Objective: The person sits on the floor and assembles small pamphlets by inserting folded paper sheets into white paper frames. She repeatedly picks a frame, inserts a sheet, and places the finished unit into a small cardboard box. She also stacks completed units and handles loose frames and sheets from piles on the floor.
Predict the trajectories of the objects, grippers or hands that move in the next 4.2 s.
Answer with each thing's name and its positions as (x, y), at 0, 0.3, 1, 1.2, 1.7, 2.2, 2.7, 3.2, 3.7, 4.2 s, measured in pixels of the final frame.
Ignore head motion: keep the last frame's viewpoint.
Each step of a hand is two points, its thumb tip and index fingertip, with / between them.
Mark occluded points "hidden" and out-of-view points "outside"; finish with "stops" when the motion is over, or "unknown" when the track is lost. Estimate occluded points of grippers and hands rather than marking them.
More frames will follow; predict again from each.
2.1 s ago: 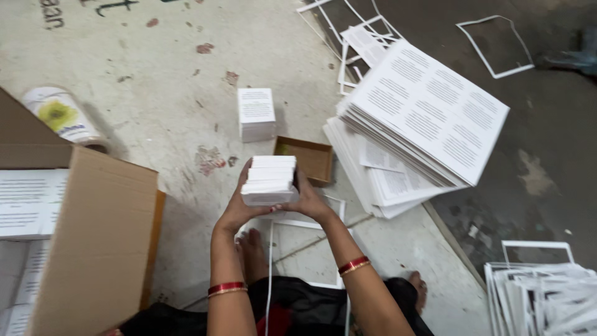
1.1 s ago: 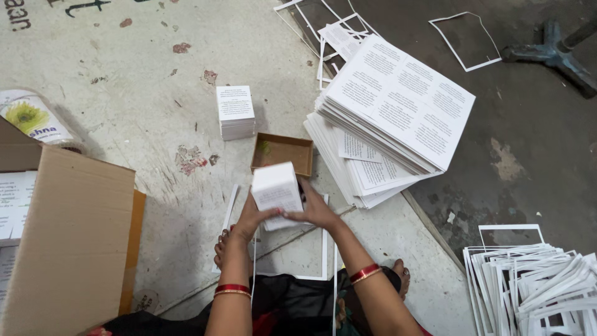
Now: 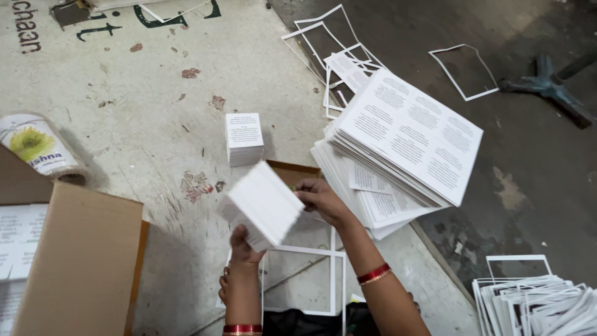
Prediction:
thick stack of printed cards: (261, 205) (321, 224) (357, 243) (361, 259) (357, 309) (342, 265) (323, 250) (323, 253) (320, 255) (313, 240)
left hand: (242, 221)/(256, 198) (308, 238)/(319, 216) (325, 250)/(353, 230) (327, 260)/(353, 240) (343, 306)/(363, 266) (320, 252)/(336, 249) (305, 240)/(318, 230) (323, 275)/(307, 219) (319, 278)/(309, 228) (316, 252)/(295, 211)
right hand: (293, 192)/(292, 195) (339, 213)/(330, 200) (406, 224)/(388, 212) (425, 220)/(409, 215) (365, 315)/(351, 297) (377, 266)/(377, 256) (337, 282)/(348, 280) (353, 252)/(342, 223) (351, 245)/(331, 224) (348, 217)/(324, 205)

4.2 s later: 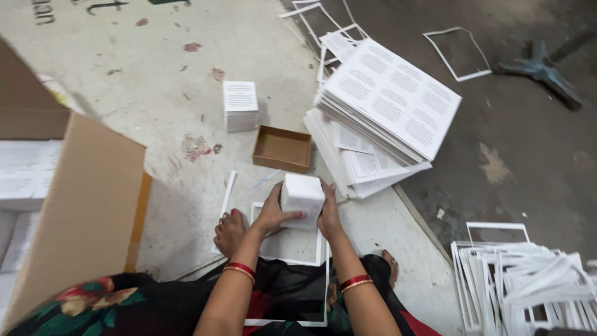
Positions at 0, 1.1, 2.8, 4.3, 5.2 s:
thick stack of printed cards: (302, 200) (197, 107) (207, 120) stops
white paper frame offcuts: (289, 262) (289, 262) (526, 235) hidden hidden
left hand: (305, 212)/(288, 176) (193, 92)/(161, 87) (283, 134)/(270, 107) (355, 80)/(334, 80) (358, 94)/(350, 91)
right hand: (336, 180)/(315, 171) (360, 219)/(366, 217) outside (421, 137)/(411, 137) (430, 141)/(416, 143)

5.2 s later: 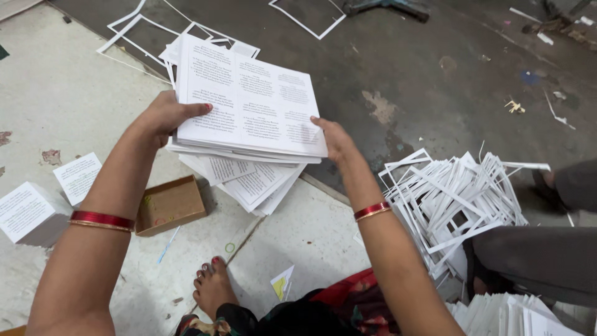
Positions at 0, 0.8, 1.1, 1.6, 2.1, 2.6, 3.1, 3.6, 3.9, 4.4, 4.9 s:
batch of printed sheets: (250, 101) (271, 139) (299, 219) (293, 243) (301, 260) (302, 264) (313, 268) (311, 274) (312, 274) (307, 278) (306, 284)
left hand: (206, 111)/(202, 108) (227, 174)/(217, 157) (255, 250)/(253, 232) (256, 274)/(257, 255) (264, 262)/(262, 247) (267, 263)/(265, 246) (282, 257)/(282, 254) (281, 252)/(279, 252) (282, 264)/(290, 256) (284, 248)/(273, 239) (290, 241)/(282, 253)
right hand: (310, 117)/(301, 122) (331, 151)/(327, 141) (356, 239)/(350, 221) (341, 263)/(337, 240) (343, 289)/(333, 266) (322, 220)/(329, 210) (302, 223)/(309, 235) (304, 229)/(311, 245) (311, 235)/(316, 250) (302, 235)/(306, 247) (297, 244)/(301, 252)

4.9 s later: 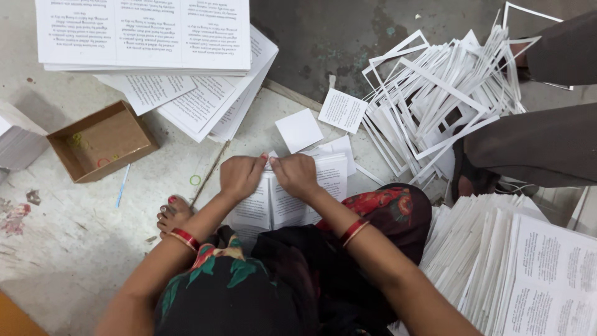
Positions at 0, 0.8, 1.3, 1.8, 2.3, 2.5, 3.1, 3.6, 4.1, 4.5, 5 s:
left hand: (265, 158)/(259, 172) (288, 159)/(286, 170) (282, 157)/(272, 172) (281, 148)/(278, 163) (274, 151)/(275, 168) (268, 164)/(272, 163) (259, 153)/(255, 163) (258, 155)/(248, 171) (256, 147)/(246, 162) (251, 144)/(247, 168) (253, 170)/(244, 188)
right hand: (273, 161)/(279, 169) (292, 163)/(293, 173) (290, 154)/(288, 160) (288, 153)/(285, 159) (284, 158)/(280, 163) (280, 155)/(277, 161) (270, 207)/(269, 198) (243, 231)/(265, 206) (234, 216)/(259, 192) (243, 226)/(260, 202) (232, 238)/(255, 213)

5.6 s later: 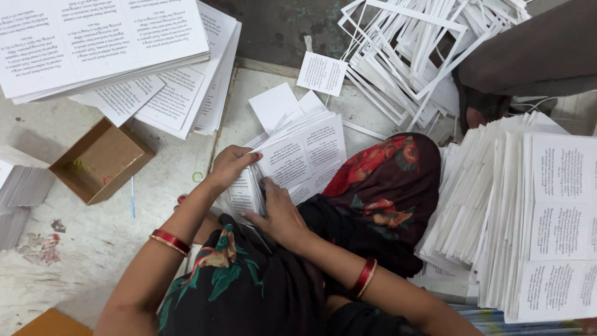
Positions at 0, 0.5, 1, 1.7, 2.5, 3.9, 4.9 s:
batch of printed sheets: (293, 163) (325, 162) (286, 172) (266, 169) (240, 172) (239, 173) (231, 167)
thin stack of printed cards: (246, 191) (243, 191) (241, 187) (250, 175) (255, 169) (263, 167) (253, 169)
left hand: (258, 156)/(262, 161) (250, 152)/(254, 168) (251, 147)/(254, 159) (249, 130)/(245, 139) (251, 136)/(247, 139) (245, 131)/(249, 129) (227, 160)/(238, 157)
right hand: (244, 214)/(265, 180) (241, 215)/(261, 178) (241, 208)/(257, 178) (249, 180)/(257, 172) (249, 166)/(251, 153) (255, 162)/(256, 150) (248, 159)/(247, 150)

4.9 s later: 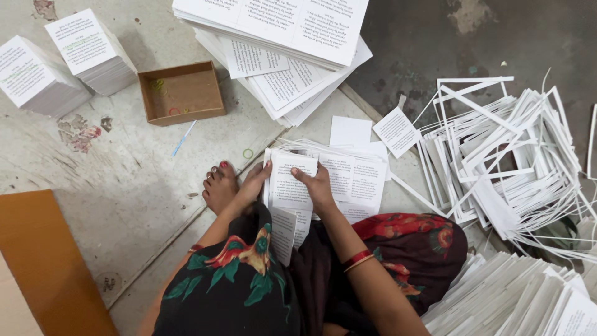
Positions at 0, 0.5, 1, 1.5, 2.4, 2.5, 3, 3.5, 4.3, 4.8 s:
batch of printed sheets: (345, 185) (351, 189) (332, 208) stops
thin stack of printed cards: (291, 179) (294, 180) (307, 174) (339, 164) (322, 169) (318, 172) (347, 177) (342, 169) (306, 173) (257, 154)
left hand: (272, 158)/(280, 160) (272, 156)/(268, 165) (267, 156)/(264, 165) (261, 157)/(259, 149) (308, 164)/(306, 139) (313, 169)/(309, 136) (335, 182)/(342, 160) (328, 176)/(328, 155) (294, 176)/(306, 156) (251, 163)/(234, 142)
right hand: (294, 169)/(294, 160) (294, 175)/(300, 164) (317, 172)/(321, 163) (351, 158)/(353, 149) (347, 161)/(341, 152) (352, 166)/(342, 154) (336, 186)/(363, 160) (348, 181)/(357, 154) (320, 165)/(315, 161) (291, 155)/(285, 133)

